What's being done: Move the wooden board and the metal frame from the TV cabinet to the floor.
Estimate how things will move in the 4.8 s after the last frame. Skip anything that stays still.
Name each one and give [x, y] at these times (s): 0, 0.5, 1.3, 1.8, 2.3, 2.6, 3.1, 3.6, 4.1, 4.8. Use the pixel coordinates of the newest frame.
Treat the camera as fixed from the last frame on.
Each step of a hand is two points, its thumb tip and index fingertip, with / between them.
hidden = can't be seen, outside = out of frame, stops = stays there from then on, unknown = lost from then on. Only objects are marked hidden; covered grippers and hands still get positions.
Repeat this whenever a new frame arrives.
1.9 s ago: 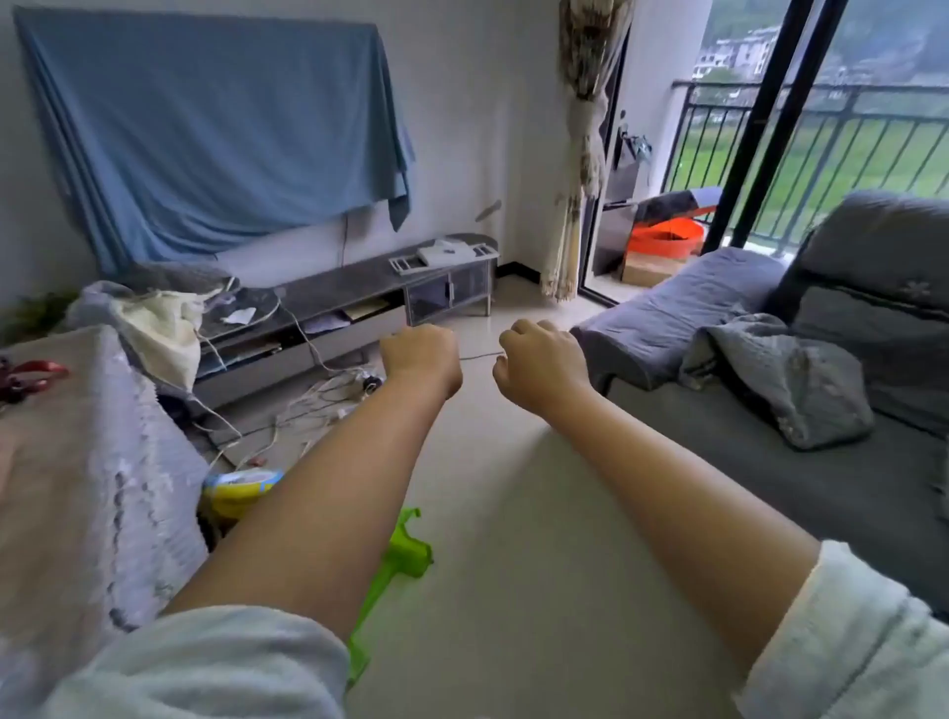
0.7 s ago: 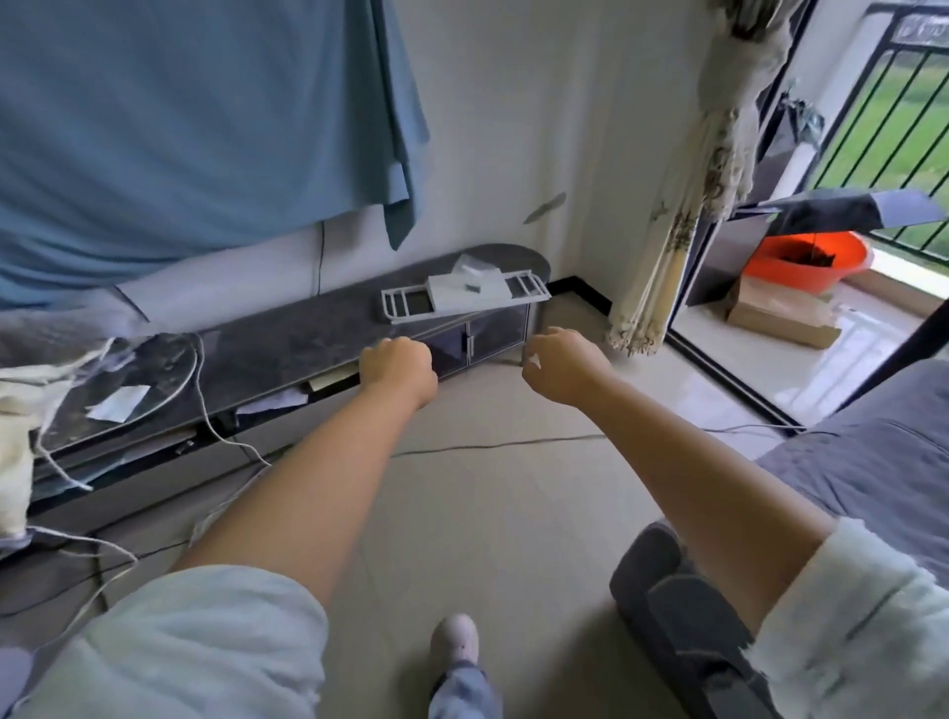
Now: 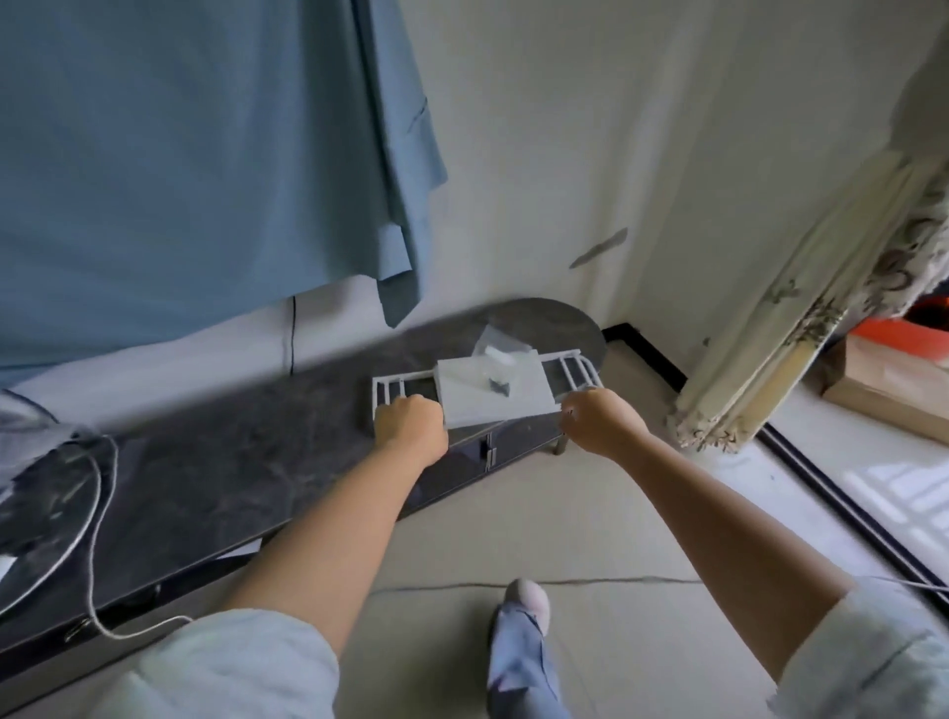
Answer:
clear plastic bag of screws: [501, 363] [501, 363] [501, 363] [523, 382] [533, 387] [519, 396] [523, 414] [526, 395] [521, 386] [490, 633]
white wooden board: [494, 387] [494, 387] [490, 384] [500, 397] [504, 402] [493, 404] [489, 411] [495, 396] [477, 390] outside
left hand: [435, 417]/[426, 421] [451, 342]/[444, 351] [465, 379]/[458, 379] [477, 373]/[466, 360] [496, 399]/[481, 363] [495, 402]/[468, 368] [494, 411]/[461, 383] [476, 387]/[465, 389] [473, 390]/[469, 396] outside
right hand: [565, 413]/[559, 411] [554, 345]/[547, 350] [493, 354]/[470, 341] [534, 358]/[534, 360] [562, 372]/[559, 379] [542, 386]/[546, 389] [548, 410]/[553, 416] [551, 381]/[556, 382] [512, 368]/[517, 376] [475, 612]/[477, 612]

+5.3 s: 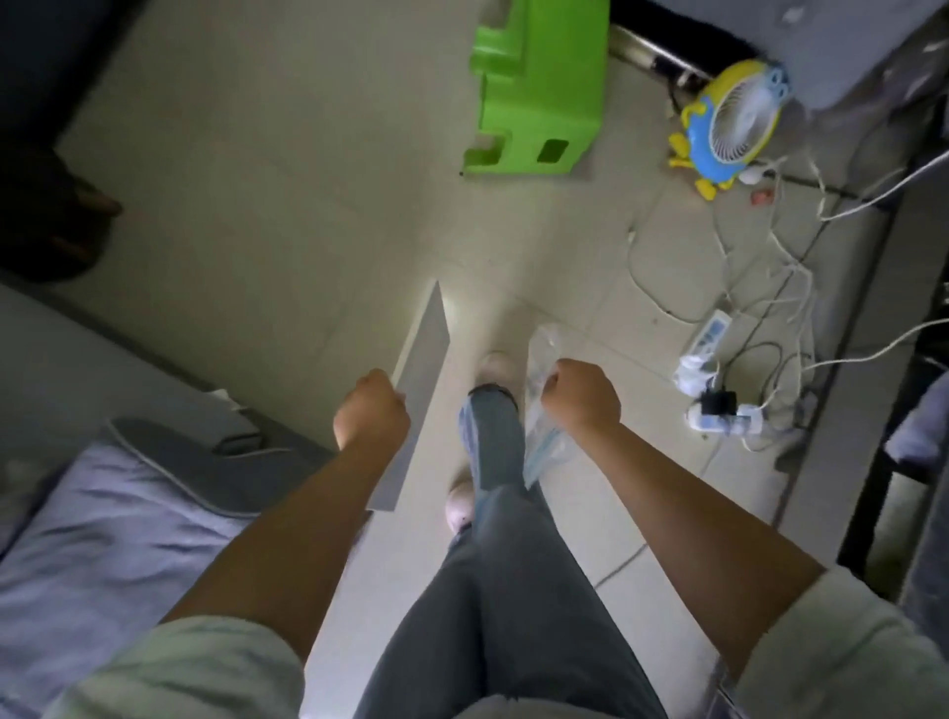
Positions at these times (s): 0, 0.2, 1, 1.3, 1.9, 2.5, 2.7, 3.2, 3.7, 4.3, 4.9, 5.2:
clear plastic bag of screws: [541, 400] [479, 291] [311, 19] [321, 62] [362, 148] [347, 97] [347, 97] hidden hidden hidden hidden hidden
white wooden board: [417, 388] [367, 307] [237, 55] [289, 94] [320, 139] [337, 224] [337, 224] [337, 224] hidden hidden hidden hidden
left hand: [392, 388]/[379, 387] [342, 306]/[329, 311] [216, 54]/[210, 66] [276, 108]/[270, 102] [299, 167]/[301, 171] outside outside outside [611, 313]/[623, 325] outside outside outside
right hand: [557, 382]/[554, 392] [491, 281]/[499, 283] [336, 3]/[338, 17] [341, 53]/[338, 63] [381, 155]/[391, 155] outside outside [481, 69]/[519, 73] [577, 438]/[623, 459] outside outside outside

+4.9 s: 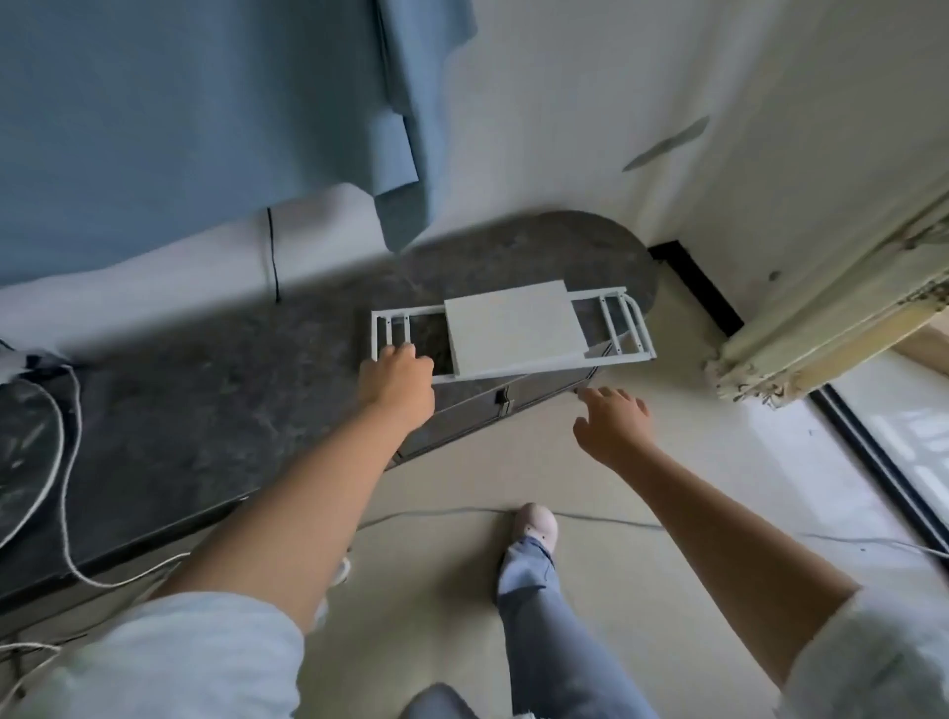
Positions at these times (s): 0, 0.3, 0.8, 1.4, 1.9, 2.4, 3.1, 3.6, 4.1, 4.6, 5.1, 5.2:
white wooden board: [515, 329] [515, 329] [515, 329] [514, 328] [521, 325] [555, 261] [554, 229] [560, 236] [548, 247] [492, 403] outside outside
white wooden board: hidden hidden hidden hidden [451, 320] [451, 320] [513, 336] [492, 328] [499, 316] [460, 506] outside outside
left hand: [420, 376]/[419, 366] [437, 305]/[432, 305] [454, 303]/[448, 303] [491, 351]/[472, 329] [492, 347]/[479, 332] [518, 289]/[514, 274] [514, 327]/[497, 306] [480, 308]/[460, 300] [493, 316]/[480, 320] [476, 529]/[460, 541] outside outside
right hand: [583, 418]/[580, 395] [563, 314]/[563, 305] [536, 292]/[548, 282] [530, 307]/[523, 288] [532, 300]/[534, 288] [576, 260]/[590, 257] [578, 248]/[587, 246] [580, 238]/[586, 242] [572, 248]/[574, 249] [526, 398]/[518, 383] outside outside

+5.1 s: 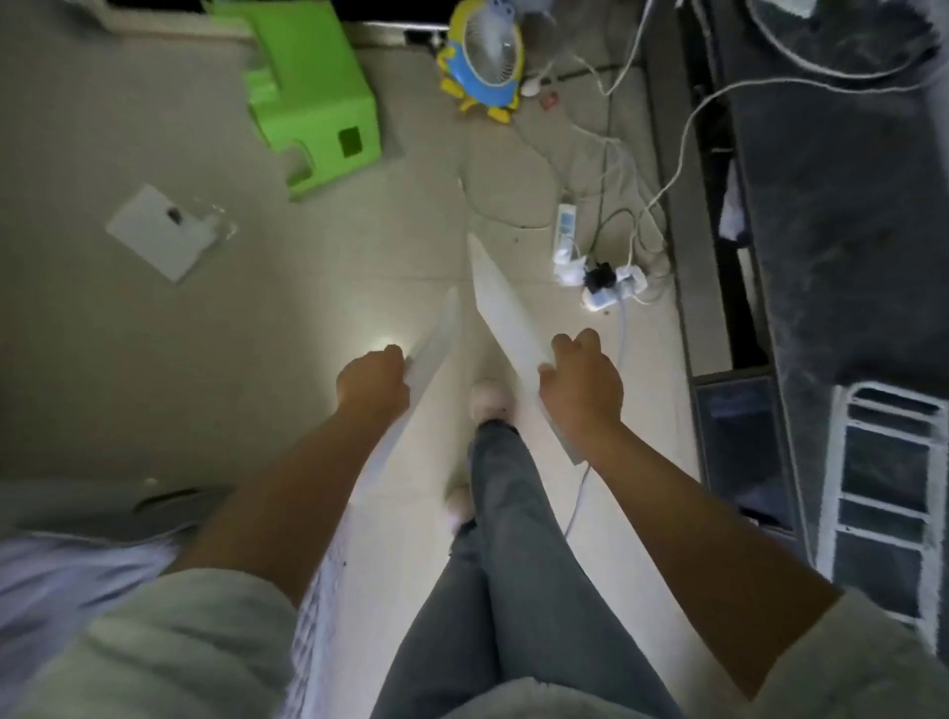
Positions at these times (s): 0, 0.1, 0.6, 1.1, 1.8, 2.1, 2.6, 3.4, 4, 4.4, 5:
white wooden board: [516, 334] [474, 316] [302, 219] [133, 151] [91, 160] [133, 198] [155, 252] [132, 256] stops
white wooden board: [418, 378] [380, 369] [216, 284] [18, 192] [29, 197] [88, 230] [87, 256] hidden hidden hidden hidden
left hand: [395, 374]/[386, 367] [360, 374]/[348, 362] [204, 294]/[186, 294] [12, 205]/[7, 213] [33, 219]/[35, 227] [98, 248]/[91, 244] [124, 266]/[130, 274] [50, 114]/[59, 104] [114, 16]/[139, 23] [286, 78]/[316, 87] [574, 197]/[591, 206]
right hand: [548, 356]/[560, 351] [496, 323]/[508, 317] [287, 185]/[304, 183] [87, 99]/[101, 103] [58, 122]/[46, 104] [115, 169]/[112, 150] [152, 229]/[161, 232] [75, 97]/[84, 100] [177, 52]/[204, 53] [327, 130]/[362, 135] [630, 303]/[657, 312]

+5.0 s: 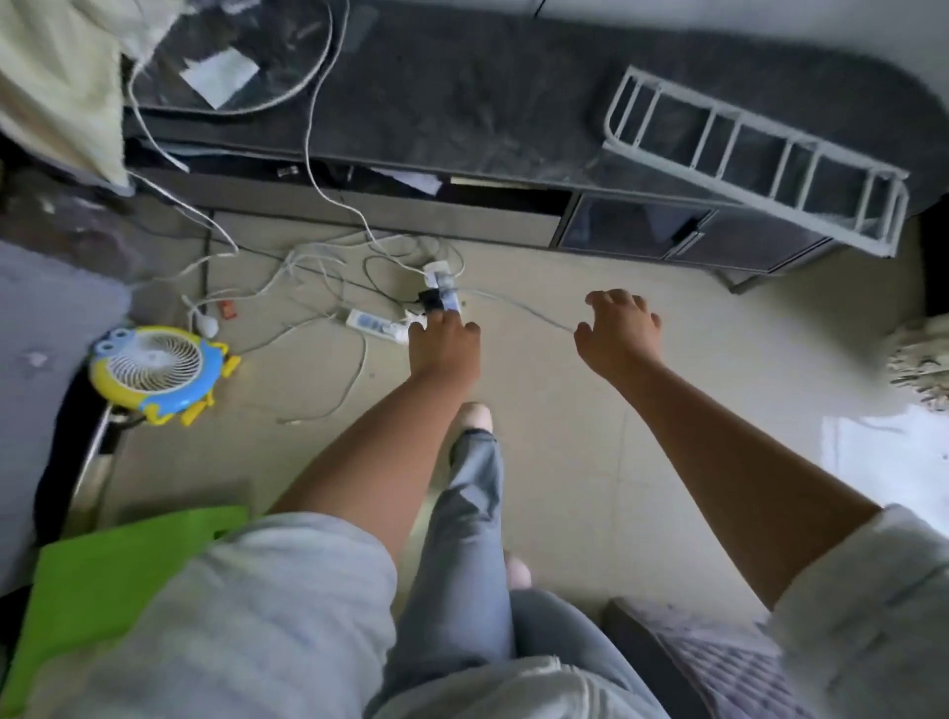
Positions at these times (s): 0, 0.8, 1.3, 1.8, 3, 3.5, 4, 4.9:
white ladder-like metal frame: [756, 159] [756, 159] [756, 159] [756, 159] [771, 130] [765, 142] [636, 265] [267, 642]
white ladder-like metal frame: [756, 163] [756, 163] [756, 163] [756, 163] [731, 161] [677, 240] [559, 402] outside
left hand: [460, 343]/[463, 326] [635, 97]/[631, 103] [660, 126]/[652, 131] [706, 160]/[691, 167] [692, 210]/[700, 209] [652, 251]/[640, 248] [558, 424]/[552, 439] outside
right hand: [586, 321]/[590, 296] [768, 146]/[769, 138] [777, 176]/[774, 177] [799, 199]/[796, 198] [808, 164]/[810, 167] [786, 155]/[795, 172] [646, 272]/[655, 273] [242, 697]/[251, 665]

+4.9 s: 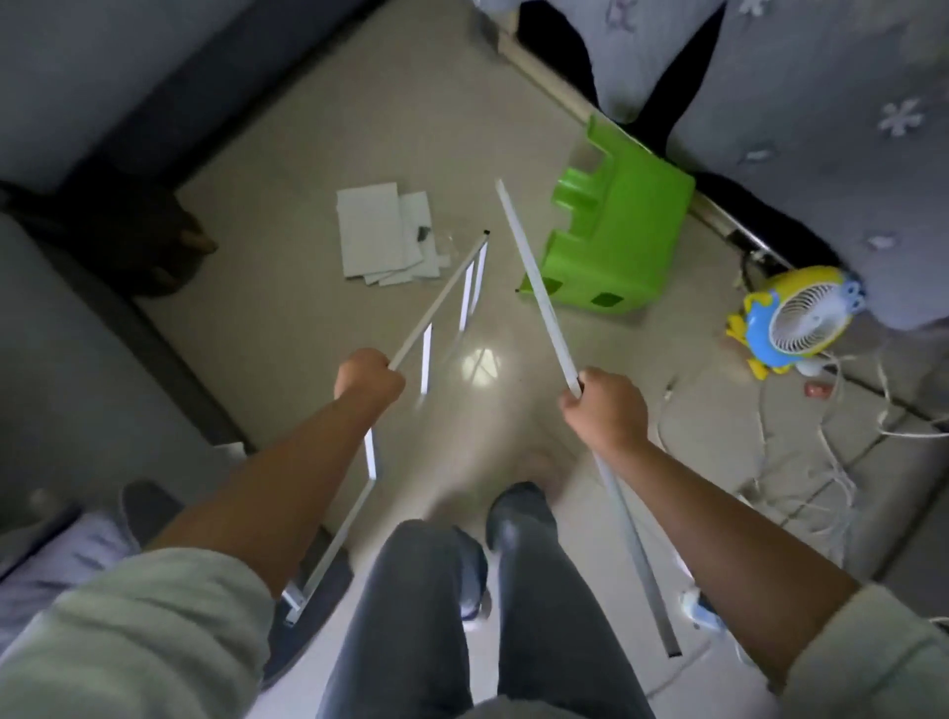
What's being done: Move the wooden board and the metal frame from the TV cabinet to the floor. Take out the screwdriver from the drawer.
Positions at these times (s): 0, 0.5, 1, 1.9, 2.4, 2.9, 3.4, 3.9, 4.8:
white ladder-like metal frame: [578, 393] [471, 231] [407, 172] [385, 218] [389, 213] [389, 213] [389, 213] hidden hidden
white ladder-like metal frame: [400, 408] [340, 277] [349, 185] [365, 220] [377, 217] [377, 217] [377, 217] hidden hidden
left hand: [386, 378]/[385, 375] [323, 247]/[318, 259] [335, 190]/[333, 185] [358, 261]/[360, 263] [368, 220]/[375, 218] [430, 171]/[437, 177] [577, 360]/[586, 363] [781, 629]/[784, 629] outside
right hand: [569, 382]/[583, 391] [449, 197]/[477, 216] [391, 166]/[405, 167] [397, 258]/[388, 241] [404, 226]/[400, 220] [478, 203]/[481, 196] [579, 448]/[596, 440] outside outside

